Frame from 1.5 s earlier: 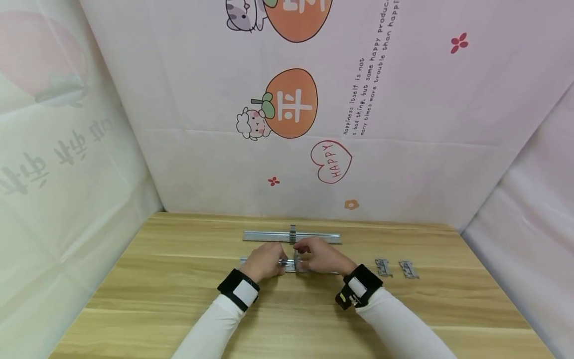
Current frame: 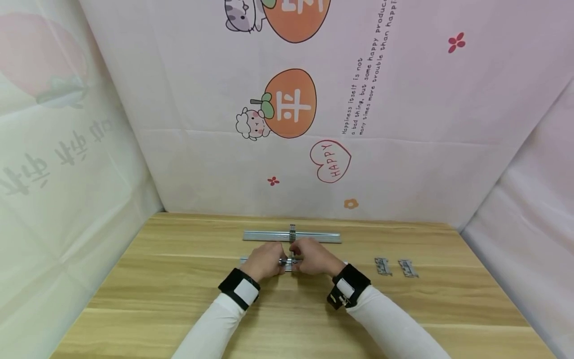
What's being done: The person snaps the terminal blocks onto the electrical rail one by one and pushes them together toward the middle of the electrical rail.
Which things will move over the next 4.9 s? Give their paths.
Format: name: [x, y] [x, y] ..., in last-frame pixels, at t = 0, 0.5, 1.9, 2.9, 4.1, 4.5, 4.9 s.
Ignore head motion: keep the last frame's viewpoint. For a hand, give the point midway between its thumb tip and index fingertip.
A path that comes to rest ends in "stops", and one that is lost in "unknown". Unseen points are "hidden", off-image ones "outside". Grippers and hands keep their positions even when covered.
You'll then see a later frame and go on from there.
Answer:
right hand: [296, 259] [297, 263] [317, 255] [374, 264] [383, 269] [386, 269] [388, 270]

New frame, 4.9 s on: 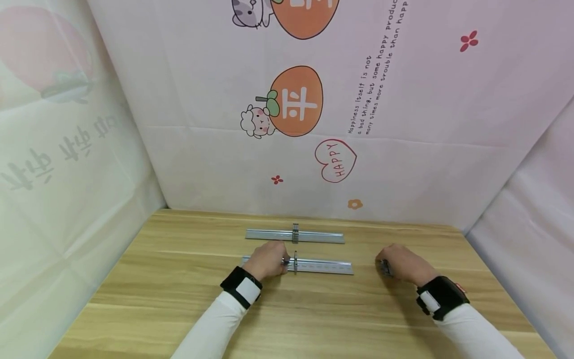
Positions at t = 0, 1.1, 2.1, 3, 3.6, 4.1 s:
gray terminal block: [386, 267] [369, 259] [341, 260] [316, 259] [302, 260] [300, 261]
right hand: [392, 272] [373, 260] [346, 258] [320, 257] [307, 258] [303, 261]

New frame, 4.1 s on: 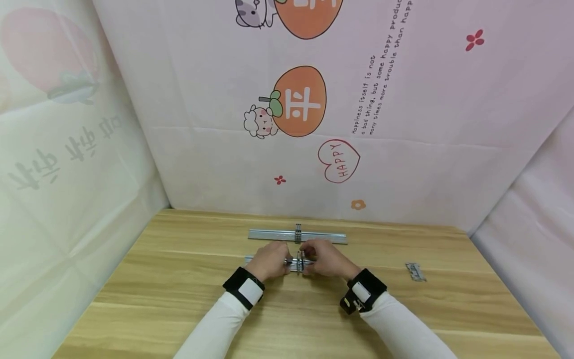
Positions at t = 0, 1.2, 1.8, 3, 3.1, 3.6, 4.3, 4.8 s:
right hand: [306, 261] [307, 263] [307, 263] [304, 263] [304, 263] [304, 262] [328, 261] [364, 260]

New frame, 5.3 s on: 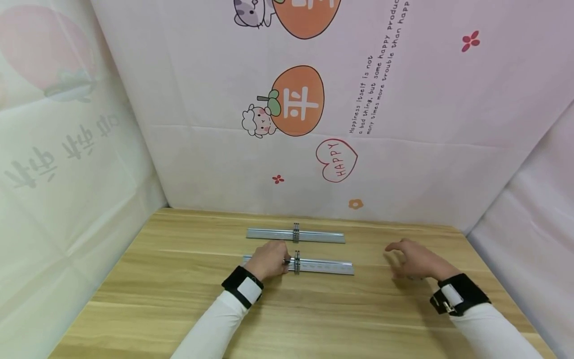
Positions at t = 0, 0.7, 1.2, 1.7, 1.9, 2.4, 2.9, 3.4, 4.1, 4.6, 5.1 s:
gray terminal block: [411, 269] [410, 269] [410, 268] [409, 267] [409, 266] [407, 263] [395, 256] [372, 250] [318, 257] [304, 258] [302, 260]
right hand: [395, 264] [408, 274] [409, 274] [410, 275] [411, 276] [409, 268] [397, 260] [375, 252] [323, 252] [308, 253] [306, 254]

